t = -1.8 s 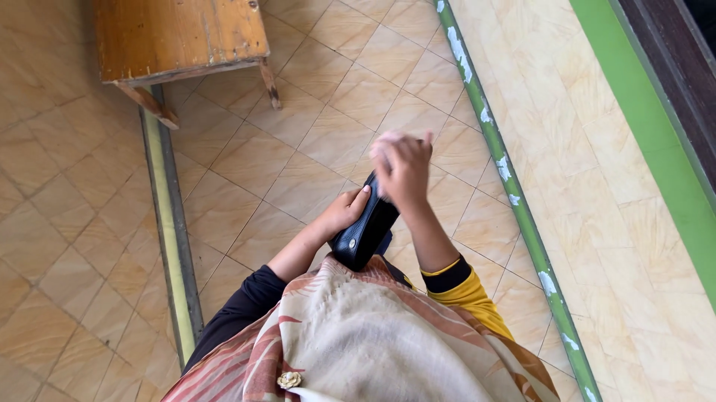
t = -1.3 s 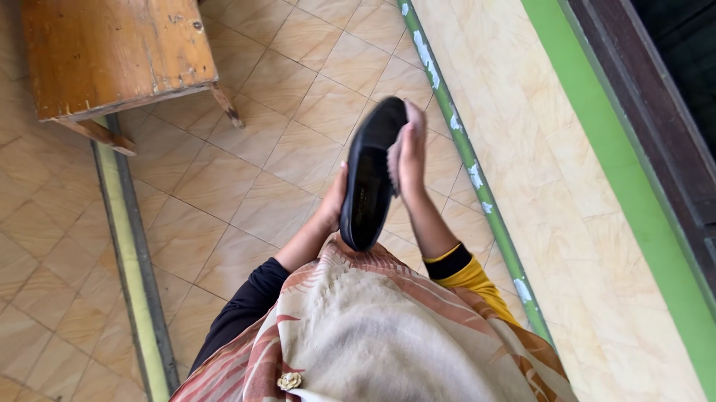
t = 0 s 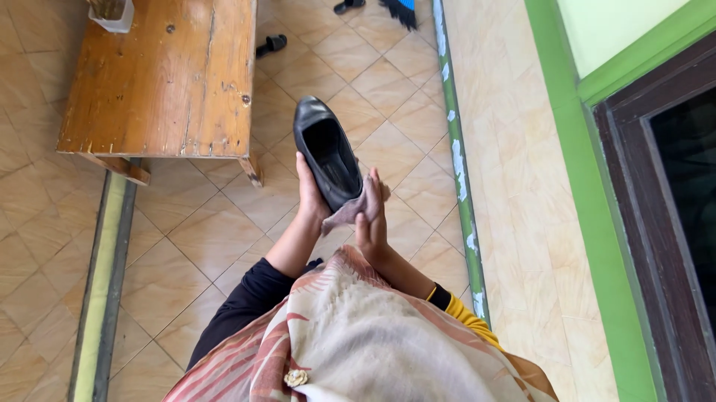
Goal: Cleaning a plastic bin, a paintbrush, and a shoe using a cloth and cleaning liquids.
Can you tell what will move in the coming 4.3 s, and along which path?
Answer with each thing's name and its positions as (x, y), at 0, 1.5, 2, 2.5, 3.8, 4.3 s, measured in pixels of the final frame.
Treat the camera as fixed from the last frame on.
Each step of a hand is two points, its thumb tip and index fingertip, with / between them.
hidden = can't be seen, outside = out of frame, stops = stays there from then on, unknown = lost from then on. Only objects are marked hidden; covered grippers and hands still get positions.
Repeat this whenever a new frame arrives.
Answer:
black leather shoe: (328, 154) (395, 49) outside outside outside outside
small pinkish-grey cloth: (355, 205) outside outside outside outside outside
left hand: (299, 154)/(342, 151) (383, 31)/(384, 43) outside outside outside outside
right hand: (367, 204)/(370, 174) outside outside outside outside outside

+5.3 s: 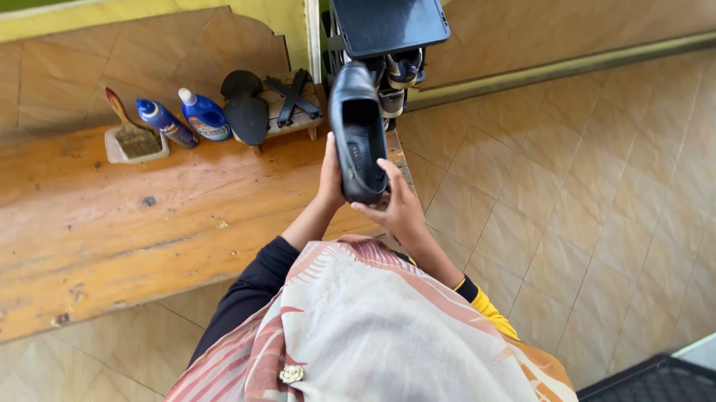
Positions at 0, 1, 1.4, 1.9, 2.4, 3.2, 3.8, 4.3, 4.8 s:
black leather shoe: (358, 132) (395, 8) outside outside outside (353, 60) hidden hidden hidden
small pinkish-grey cloth: (384, 201) (419, 108) (413, 96) (404, 93) (396, 90) (212, 315) outside outside outside
left hand: (327, 136)/(358, 137) (390, 67)/(353, 47) (389, 63)/(353, 39) (385, 45)/(350, 20) (380, 56)/(351, 29) (206, 322)/(172, 325) outside outside outside
right hand: (354, 209)/(381, 159) (385, 76)/(406, 27) (390, 71)/(399, 20) (386, 54)/(393, 3) (378, 60)/(398, 11) (218, 312)/(186, 307) outside outside outside

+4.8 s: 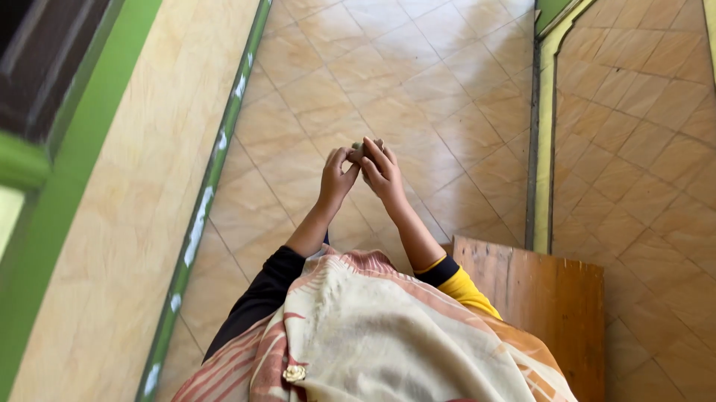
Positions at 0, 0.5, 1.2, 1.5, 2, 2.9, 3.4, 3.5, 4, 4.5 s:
small pinkish-grey cloth: (364, 153) (363, 69) outside outside outside outside outside outside outside outside
left hand: (359, 165)/(356, 157) (354, 30)/(356, 18) outside outside outside outside outside outside outside outside
right hand: (363, 167)/(368, 142) (399, 48)/(402, 38) outside outside outside outside outside outside outside outside

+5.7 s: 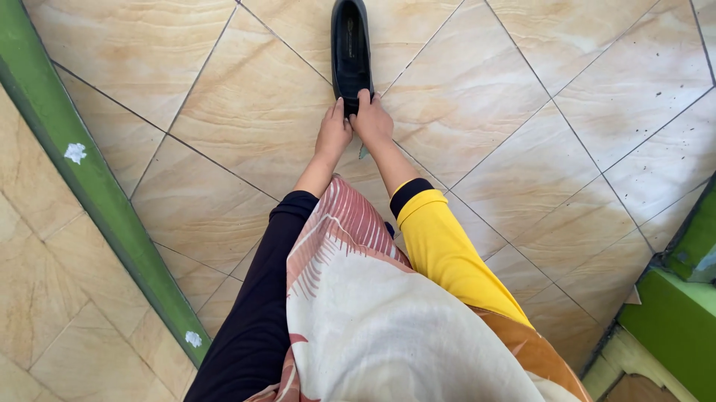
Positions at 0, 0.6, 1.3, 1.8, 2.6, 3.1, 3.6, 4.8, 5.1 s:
black leather shoe: (351, 56) (333, 204) hidden hidden hidden hidden outside outside outside
small pinkish-grey cloth: (365, 147) (355, 256) hidden hidden hidden hidden hidden outside outside
left hand: (348, 119)/(341, 94) (325, 235)/(333, 217) unknown
right hand: (351, 116)/(362, 92) (339, 213)/(344, 211) unknown

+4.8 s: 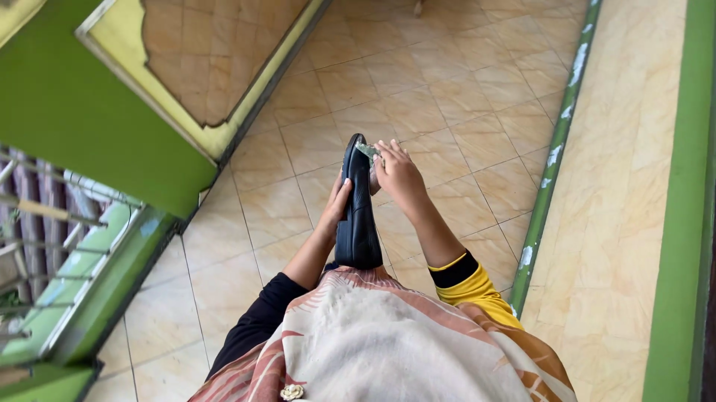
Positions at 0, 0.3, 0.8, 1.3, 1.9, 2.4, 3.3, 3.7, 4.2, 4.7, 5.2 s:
black leather shoe: (358, 203) (359, 176) (378, 166) (418, 75) (444, 38) outside outside outside outside outside outside
small pinkish-grey cloth: (373, 165) (400, 125) (403, 120) (443, 49) (463, 20) outside outside outside outside outside outside
left hand: (348, 180)/(349, 165) (353, 149)/(381, 158) (385, 142)/(395, 149) (413, 52)/(432, 67) (438, 18)/(449, 34) outside outside outside outside outside outside
right hand: (375, 156)/(377, 141) (413, 131)/(418, 113) (406, 110)/(403, 96) (448, 36)/(448, 23) (454, 23)/(474, 1) outside outside outside outside outside outside

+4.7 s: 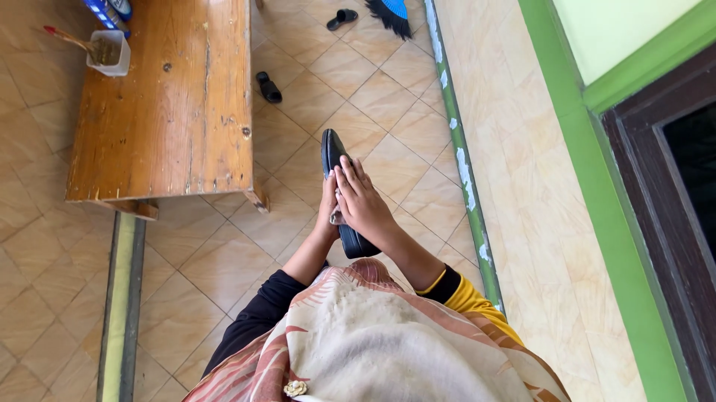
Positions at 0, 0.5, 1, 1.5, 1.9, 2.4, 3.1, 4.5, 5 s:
black leather shoe: (346, 195) (325, 152) (359, 100) (370, 74) (355, 46) outside outside outside outside
small pinkish-grey cloth: (339, 210) (339, 135) (355, 36) (373, 13) outside outside outside outside outside
left hand: (330, 173)/(350, 169) (308, 130)/(329, 130) (348, 75)/(353, 74) (359, 53)/(361, 53) (343, 22)/(347, 25) outside outside outside outside
right hand: (339, 196)/(337, 168) (342, 138)/(339, 110) (352, 33)/(356, 11) outside outside outside outside outside outside

